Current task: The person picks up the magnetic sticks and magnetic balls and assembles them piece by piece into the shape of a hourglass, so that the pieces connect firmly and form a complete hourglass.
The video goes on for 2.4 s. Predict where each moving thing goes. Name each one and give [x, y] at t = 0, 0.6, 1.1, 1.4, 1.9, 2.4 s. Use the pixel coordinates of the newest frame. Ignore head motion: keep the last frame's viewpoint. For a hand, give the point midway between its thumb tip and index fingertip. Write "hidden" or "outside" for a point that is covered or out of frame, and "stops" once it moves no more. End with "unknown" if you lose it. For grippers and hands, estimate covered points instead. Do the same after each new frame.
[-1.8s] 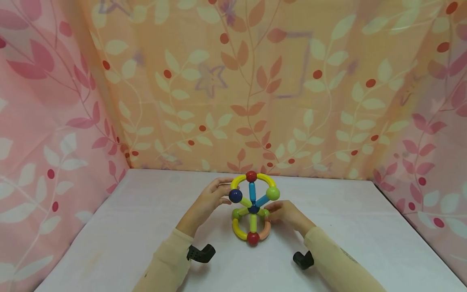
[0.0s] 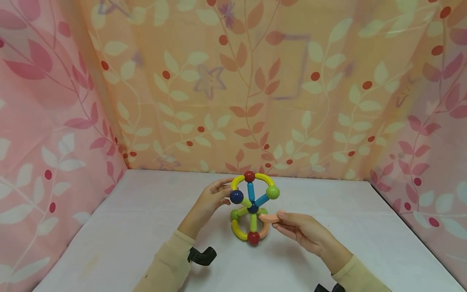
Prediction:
peach curved magnetic stick: [270, 218] [256, 205] [254, 204] [254, 203] stops
right hand: [275, 214] [260, 203] [260, 201] [261, 200] [266, 199] [274, 194]

